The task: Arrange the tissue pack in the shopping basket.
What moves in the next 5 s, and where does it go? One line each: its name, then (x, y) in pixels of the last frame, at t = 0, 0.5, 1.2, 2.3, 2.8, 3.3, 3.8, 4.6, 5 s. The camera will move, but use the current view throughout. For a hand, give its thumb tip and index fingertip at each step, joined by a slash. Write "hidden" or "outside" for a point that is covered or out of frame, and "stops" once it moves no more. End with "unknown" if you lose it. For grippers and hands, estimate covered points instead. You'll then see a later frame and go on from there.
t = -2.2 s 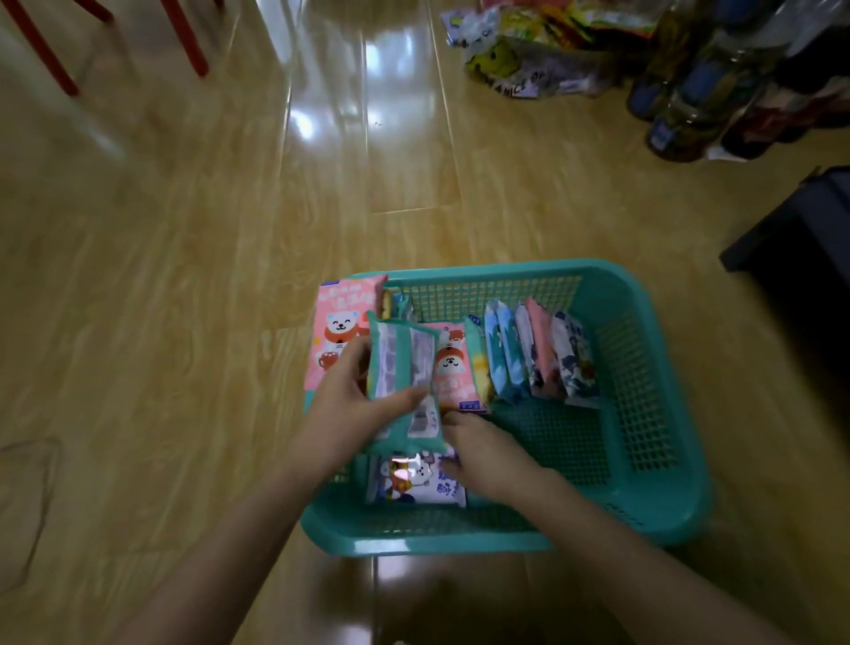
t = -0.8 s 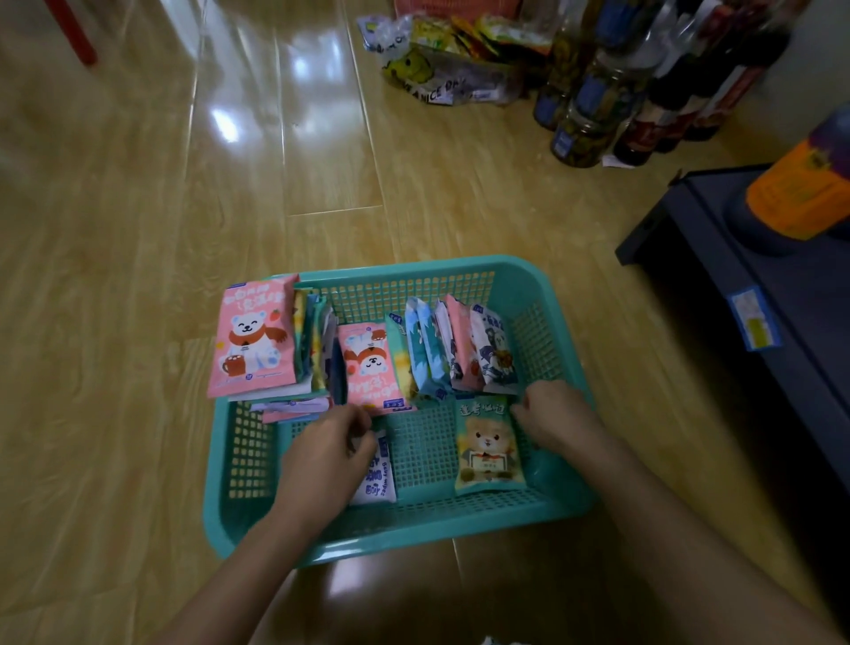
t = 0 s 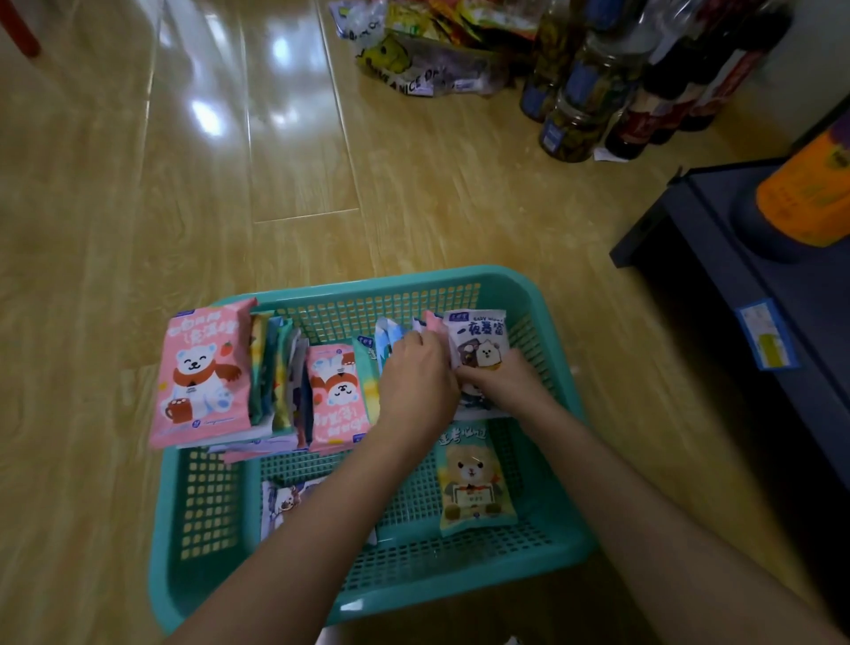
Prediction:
purple cartoon tissue pack: (478, 359) (462, 365) (442, 357) (364, 365) (356, 362) (370, 367) (361, 352) (422, 482) (371, 498)
pink polar bear tissue pack: (434, 327) (429, 362) (415, 339) (313, 360) (308, 347) (319, 339) (220, 355) (129, 483) (139, 503)
purple cartoon tissue pack: (421, 358) (416, 350) (402, 339) (279, 337) (272, 335) (299, 354) (324, 372) stops
blue cartoon tissue pack: (396, 335) (396, 352) (383, 361) hidden hidden hidden hidden hidden hidden
blue cartoon tissue pack: (384, 342) (382, 352) (371, 356) hidden hidden hidden hidden hidden hidden
green bear tissue pack: (368, 376) (363, 354) (357, 363) hidden hidden hidden hidden hidden hidden
left hand: (440, 353)/(429, 342) (422, 362)/(359, 342) (396, 362)/(374, 348) (312, 385)/(300, 363) (306, 386)/(294, 357) (305, 340)/(290, 349) (189, 362)/(204, 369) (111, 510)/(103, 522) (124, 539)/(104, 526)
right hand: (445, 371)/(465, 357) (429, 390)/(437, 361) (412, 376)/(414, 340) (330, 395)/(342, 339) (323, 385)/(323, 337) (334, 393)/(342, 339) (327, 374)/(339, 324) (423, 483)/(444, 462) (391, 490)/(394, 482)

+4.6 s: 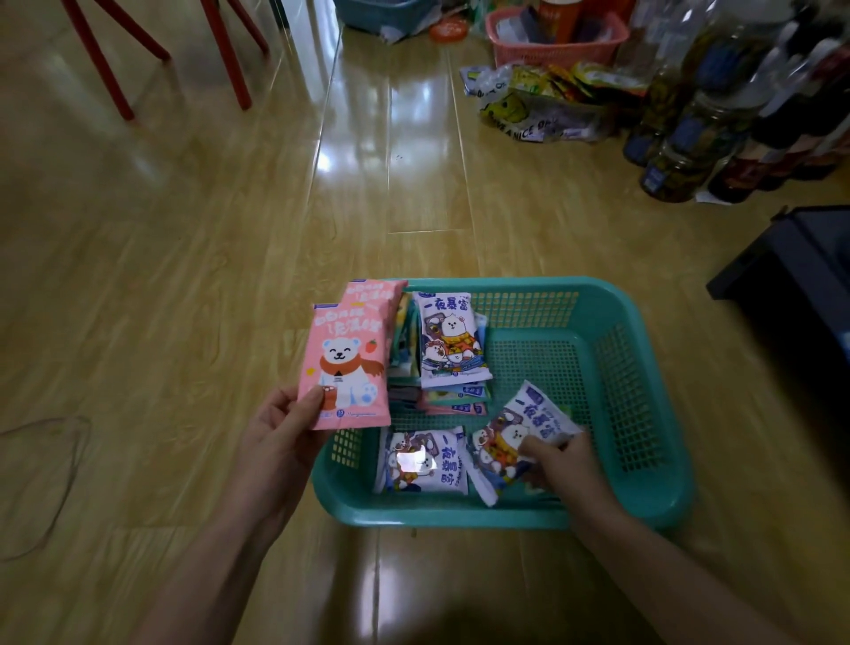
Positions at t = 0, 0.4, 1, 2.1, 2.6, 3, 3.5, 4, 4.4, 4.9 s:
purple cartoon tissue pack: (518, 439) (475, 442) (420, 460) (415, 456) (415, 456) (415, 456) (415, 456) (415, 456) (415, 456) hidden
pink polar bear tissue pack: (345, 366) (352, 377) (360, 396) (561, 362) stops
purple cartoon tissue pack: (450, 339) (450, 339) (450, 339) (450, 339) (450, 339) (445, 338) (447, 338) (484, 355) (508, 415) (411, 454)
pink polar bear tissue pack: (375, 303) (375, 303) (375, 303) (375, 303) (375, 303) (367, 316) (363, 318) (340, 304) (319, 328) (338, 372)
left hand: (322, 389)/(322, 391) (332, 405)/(321, 394) (359, 433)/(349, 389) (552, 373)/(551, 353) (377, 318)/(326, 301) (391, 317)/(355, 320) (389, 320)/(362, 314) (369, 308)/(355, 303) (351, 326)/(336, 320) (359, 363)/(356, 360)
right hand: (518, 442)/(536, 430) (491, 441)/(494, 435) (447, 469)/(457, 486) (613, 373)/(603, 370) (458, 325)/(477, 318) (427, 332)/(468, 330) (430, 333)/(458, 339) (482, 342)/(498, 319) (518, 405)/(532, 384) (440, 446)/(444, 446)

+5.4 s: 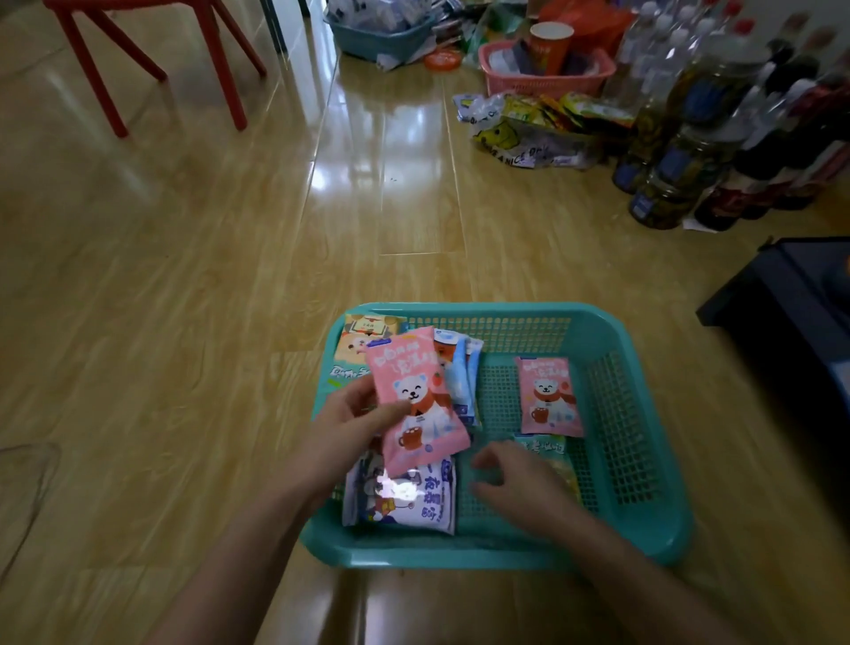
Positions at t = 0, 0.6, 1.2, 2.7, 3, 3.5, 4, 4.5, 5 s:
blue cartoon tissue pack: (452, 372) (452, 372) (444, 370) (539, 461) (496, 486) (489, 484) (494, 491) stops
pink polar bear tissue pack: (416, 400) (562, 387) (553, 379) stops
green bear tissue pack: (361, 348) (361, 348) (371, 351) (357, 340) (353, 347) (369, 368) (464, 473) (577, 469) (565, 473)
left hand: (406, 403)/(410, 391) (555, 385)/(552, 388) (377, 357)/(333, 340) (371, 348)/(352, 346) (365, 353)/(352, 351) (368, 384)/(374, 363) (455, 486)/(447, 457) (493, 436)/(480, 430) (345, 369)/(348, 370)
right hand: (467, 474)/(469, 456) (618, 385)/(609, 374) (447, 355)/(476, 340) (557, 452)/(570, 454) (512, 499)/(514, 483) (503, 477)/(514, 483) (517, 407)/(499, 420) (561, 473)/(568, 464) (556, 470)/(584, 483)

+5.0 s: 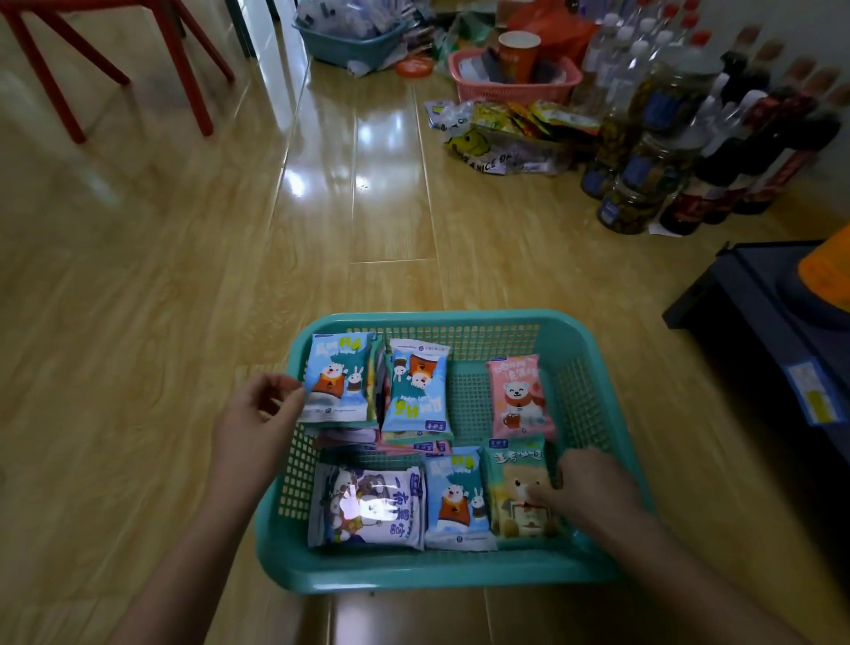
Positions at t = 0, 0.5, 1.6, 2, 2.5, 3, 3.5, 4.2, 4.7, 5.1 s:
blue cartoon tissue pack: (416, 387) (414, 384) (486, 443) (465, 495) (466, 498) (473, 498) hidden hidden hidden hidden
green bear tissue pack: hidden hidden (416, 394) (416, 394) (416, 394) (416, 394) (416, 394) (411, 391) (477, 353) (524, 486)
blue cartoon tissue pack: (337, 378) (338, 374) (341, 398) (361, 439) (384, 449) (425, 493) (462, 491) (451, 498) stops
green bear tissue pack: hidden hidden hidden (344, 379) (344, 379) (344, 379) (344, 379) (353, 377) (343, 375) (411, 423)
left hand: (302, 386)/(304, 387) (351, 372)/(313, 377) (348, 396)/(345, 387) (365, 434)/(365, 416) (387, 447)/(386, 427) (416, 486)/(419, 478) (458, 476)/(425, 465) (374, 379)/(328, 364) (362, 372)/(332, 359) (399, 421)/(399, 421)
right hand: (522, 479)/(551, 491) (406, 388)/(450, 372) (485, 394)/(493, 382) (446, 451)/(449, 434) (454, 468)/(467, 451) (471, 511)/(476, 500) (485, 436)/(484, 435) (403, 398)/(434, 390) (488, 350)/(490, 347) (532, 475)/(532, 473)

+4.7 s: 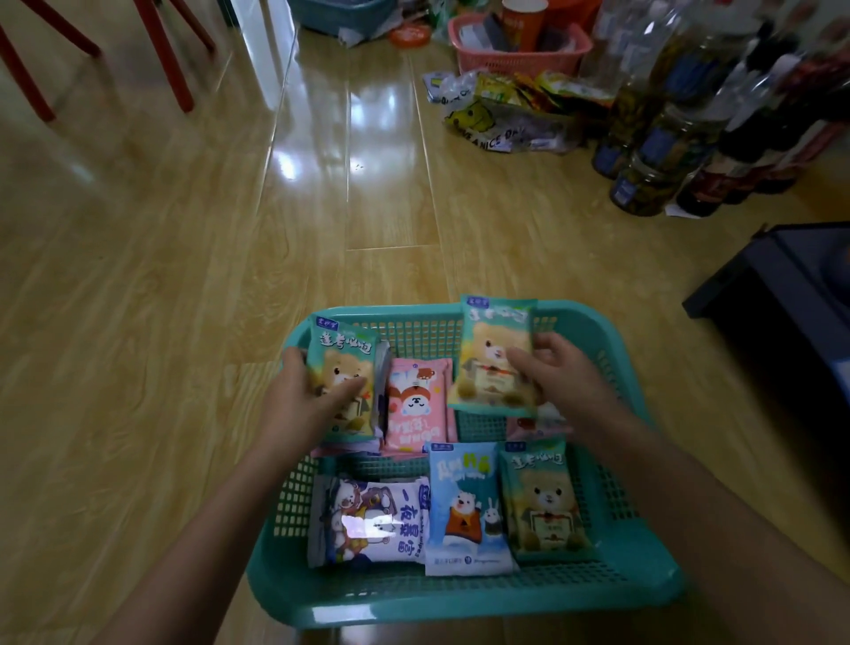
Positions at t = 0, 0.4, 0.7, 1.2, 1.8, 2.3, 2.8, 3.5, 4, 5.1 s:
green bear tissue pack: (495, 355) (547, 499) (559, 502) hidden hidden hidden hidden hidden hidden hidden
green bear tissue pack: (343, 380) (422, 437) (512, 487) (540, 495) stops
pink polar bear tissue pack: (416, 404) (416, 404) (416, 404) (416, 404) (416, 402) (433, 374) (559, 366) (539, 386) (539, 393) (539, 393)
purple cartoon tissue pack: hidden (351, 393) (351, 393) (351, 393) (358, 393) (358, 387) (345, 376) (342, 398) (413, 454) (374, 509)
left hand: (364, 376)/(330, 360) (407, 432)/(407, 432) (502, 483)/(494, 472) (486, 434)/(467, 442) (372, 395)/(331, 374) (375, 396)/(340, 380) (357, 382)/(334, 372) (368, 408)/(360, 384) (406, 508)/(394, 383) (384, 474)/(390, 452)
right hand: (506, 349)/(508, 345) (555, 485)/(554, 482) (555, 472)/(577, 460) (516, 405)/(513, 406) (402, 428)/(444, 397) (445, 382)/(454, 357) (562, 315)/(567, 310) (532, 358)/(549, 336) (463, 367)/(444, 406) (390, 488)/(392, 451)

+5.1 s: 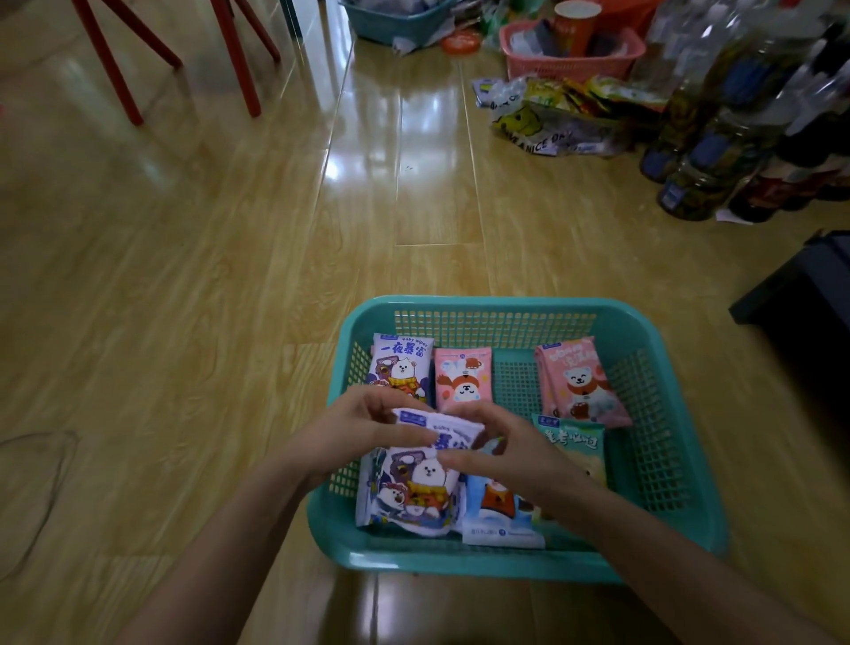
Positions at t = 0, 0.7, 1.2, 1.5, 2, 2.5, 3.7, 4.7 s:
purple cartoon tissue pack: (421, 471) (411, 492) (412, 491) (412, 491) (412, 491) (412, 491) hidden hidden
pink polar bear tissue pack: (464, 379) (464, 379) (459, 383) (459, 381) (522, 351) (610, 363) (591, 378) (595, 381)
purple cartoon tissue pack: (400, 368) (400, 368) (405, 369) (408, 366) (389, 362) (396, 377) (405, 478) (412, 493)
left hand: (433, 437)/(437, 421) (364, 387)/(369, 389) (427, 388)/(385, 348) (427, 389)/(391, 356) (414, 371)/(374, 355) (411, 389)/(387, 368) (404, 464)/(433, 448) (425, 397)/(387, 356)
right hand: (438, 452)/(439, 420) (435, 489)/(472, 504) (448, 391)/(494, 357) (447, 393)/(482, 389) (530, 360)/(542, 337) (587, 323)/(597, 315) (580, 351)/(583, 340) (446, 401)/(492, 380)

